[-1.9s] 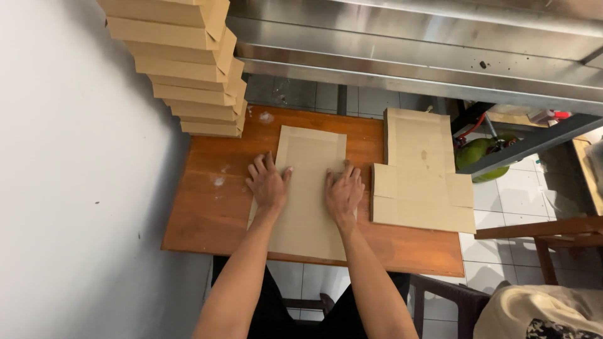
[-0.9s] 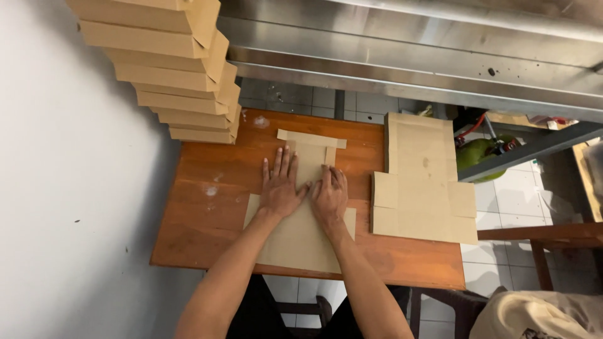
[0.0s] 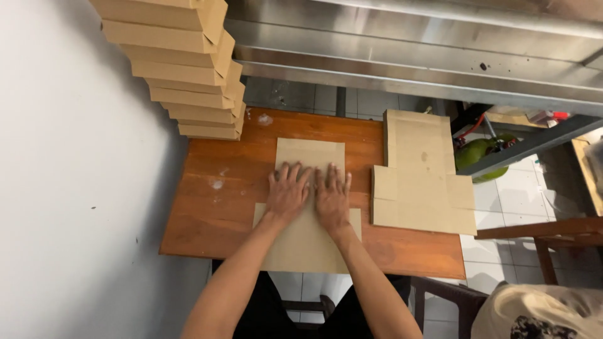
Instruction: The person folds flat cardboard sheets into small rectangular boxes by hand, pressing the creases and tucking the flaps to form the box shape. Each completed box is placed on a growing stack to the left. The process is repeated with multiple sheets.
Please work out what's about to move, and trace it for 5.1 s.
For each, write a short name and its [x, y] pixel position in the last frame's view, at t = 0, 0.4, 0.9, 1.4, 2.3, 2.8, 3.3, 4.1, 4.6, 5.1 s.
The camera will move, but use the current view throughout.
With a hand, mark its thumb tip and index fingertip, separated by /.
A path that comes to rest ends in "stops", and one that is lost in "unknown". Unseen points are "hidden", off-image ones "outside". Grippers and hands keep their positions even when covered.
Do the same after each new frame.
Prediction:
brown cardboard sheet / box: [309, 206] [307, 208] [304, 217] [309, 223] [310, 222] [310, 221] [309, 205] [310, 202] [310, 209] [310, 213]
left hand: [308, 185]/[311, 172] [314, 159]/[317, 140] [306, 162]/[316, 160] [305, 218]/[312, 210] [290, 209]/[296, 189] [310, 241]/[310, 240] [297, 192]/[302, 177] [280, 242]/[284, 227] [265, 271]/[282, 260] [264, 263]/[250, 250]
right hand: [315, 186]/[316, 171] [308, 208]/[306, 195] [309, 206]/[308, 194] [351, 216]/[355, 194] [330, 210]/[335, 192] [330, 258]/[327, 245] [315, 267]/[315, 254] [329, 265]/[328, 241] [372, 263]/[374, 252] [350, 270]/[351, 248]

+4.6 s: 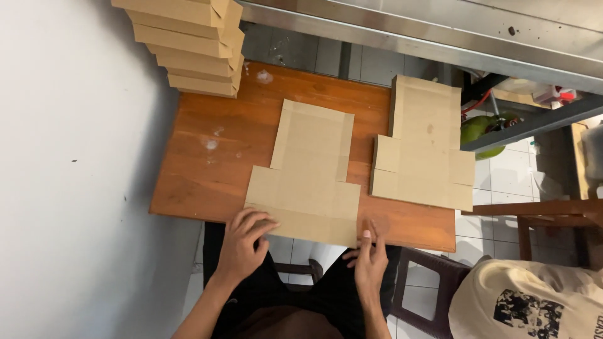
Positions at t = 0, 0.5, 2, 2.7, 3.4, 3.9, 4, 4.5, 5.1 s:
brown cardboard sheet / box: [308, 176] [308, 180] [316, 166] [313, 152] [315, 154] [318, 145] [319, 144] [317, 151] [315, 175]
left hand: [260, 236]/[278, 226] [259, 228]/[244, 215] [286, 179]/[275, 185] [288, 168]/[279, 155] [295, 164]/[287, 144] [294, 146]/[290, 143] [295, 143]/[290, 141] [293, 146]/[286, 132] [266, 149]/[294, 136]
right hand: [368, 233]/[370, 221] [345, 238]/[347, 216] [350, 200]/[342, 205] [340, 178]/[351, 165] [342, 178]/[347, 160] [348, 156]/[348, 155] [350, 159]/[350, 157] [353, 159]/[354, 144] [368, 159]/[347, 158]

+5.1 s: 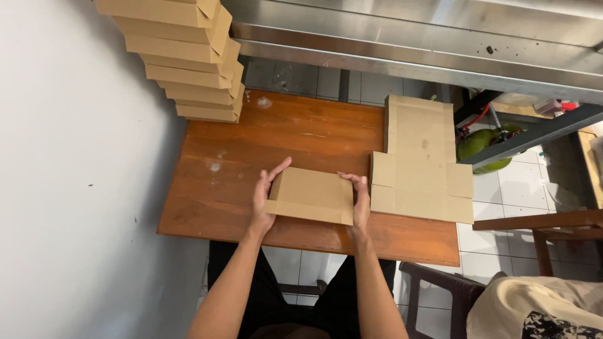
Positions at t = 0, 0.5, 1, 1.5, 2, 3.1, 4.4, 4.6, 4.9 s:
brown cardboard sheet / box: [312, 195] [306, 197] [309, 191] [308, 188] [313, 186] [315, 181] stops
left hand: [264, 171]/[290, 159] [279, 197]/[264, 170] [274, 183]/[277, 169] [274, 185]/[269, 165] [274, 184]/[279, 174] [314, 219]/[308, 176] [323, 222]/[309, 179] [323, 221]/[312, 174] [320, 220]/[311, 172]
right hand: [364, 178]/[344, 178] [334, 191]/[342, 180] [336, 193]/[344, 181] [336, 194]/[343, 180] [336, 195]/[346, 182] [325, 204]/[345, 180] [325, 208]/[351, 183] [323, 209]/[348, 183] [332, 206]/[349, 180]

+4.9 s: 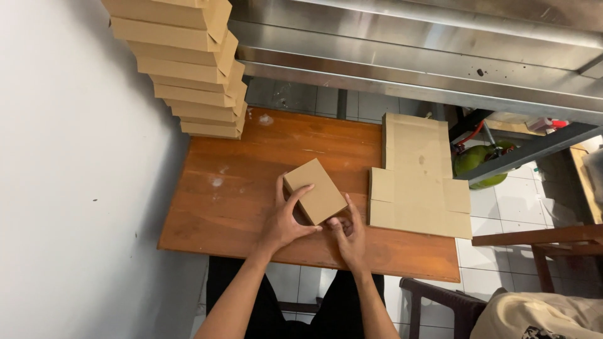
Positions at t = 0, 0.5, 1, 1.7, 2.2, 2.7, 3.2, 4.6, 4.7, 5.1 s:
brown cardboard sheet / box: [315, 191] [314, 192] [313, 192] [312, 197] [303, 208] [303, 207] [302, 205] [305, 140] [296, 86] outside
left hand: [322, 233]/[314, 186] [325, 236]/[308, 187] [321, 233]/[308, 189] [308, 227]/[299, 198] [275, 225]/[276, 205] [287, 228]/[289, 197] [290, 228]/[291, 195] [270, 217]/[262, 194] stops
right hand: [334, 219]/[350, 193] [339, 217]/[345, 198] [343, 216]/[341, 199] [320, 232]/[330, 203] [322, 233]/[322, 201] [324, 233]/[322, 203] [322, 234]/[320, 204] [328, 174]/[331, 144] [327, 128]/[334, 96] outside

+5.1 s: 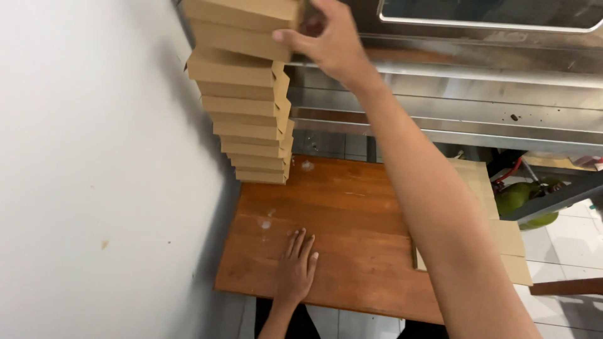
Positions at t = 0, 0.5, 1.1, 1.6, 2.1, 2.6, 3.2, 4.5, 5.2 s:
brown cardboard sheet / box: [245, 21] [227, 23] [230, 34] [230, 34] hidden hidden hidden hidden hidden
brown cardboard sheet with stain: [479, 209] [479, 209] [479, 209] [479, 209] [474, 219] [473, 218] [392, 228] [363, 235] [361, 234]
left hand: [316, 254]/[313, 236] [315, 252]/[312, 235] [314, 251]/[312, 235] [313, 252]/[311, 236] [316, 254]/[314, 239] [317, 255]/[316, 239] [311, 254]/[313, 238] [337, 280]/[340, 267] [328, 264]/[331, 242]
right hand: [272, 36]/[281, 8] [256, 39]/[254, 7] [261, 71]/outside [417, 271]/[427, 244] [440, 270]/[436, 259] [459, 263]/[455, 258] [356, 286]/[351, 280] [365, 281]/[365, 268] [334, 290]/[333, 263]

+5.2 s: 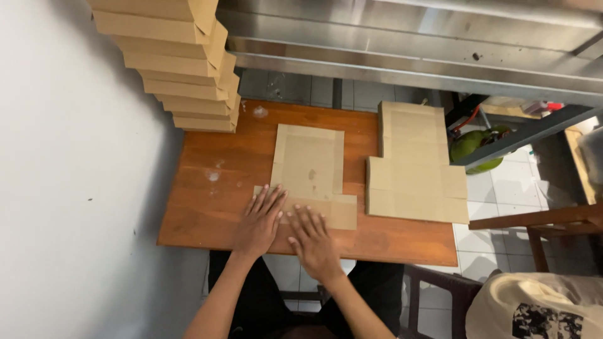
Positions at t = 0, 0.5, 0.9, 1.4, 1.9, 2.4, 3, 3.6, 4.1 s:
left hand: [282, 214]/[286, 192] [290, 218]/[285, 191] [283, 214]/[287, 192] [292, 219]/[284, 193] [255, 250]/[245, 239] [258, 246]/[253, 232] [249, 240]/[237, 223] [289, 244]/[288, 229] [299, 249]/[289, 218]
right hand: [288, 238]/[287, 212] [341, 243]/[350, 219] [279, 241]/[285, 215] [361, 245]/[371, 223] [359, 259]/[361, 247] [350, 250]/[353, 246] [304, 244]/[315, 225] [303, 247]/[310, 221] [304, 247]/[312, 221]

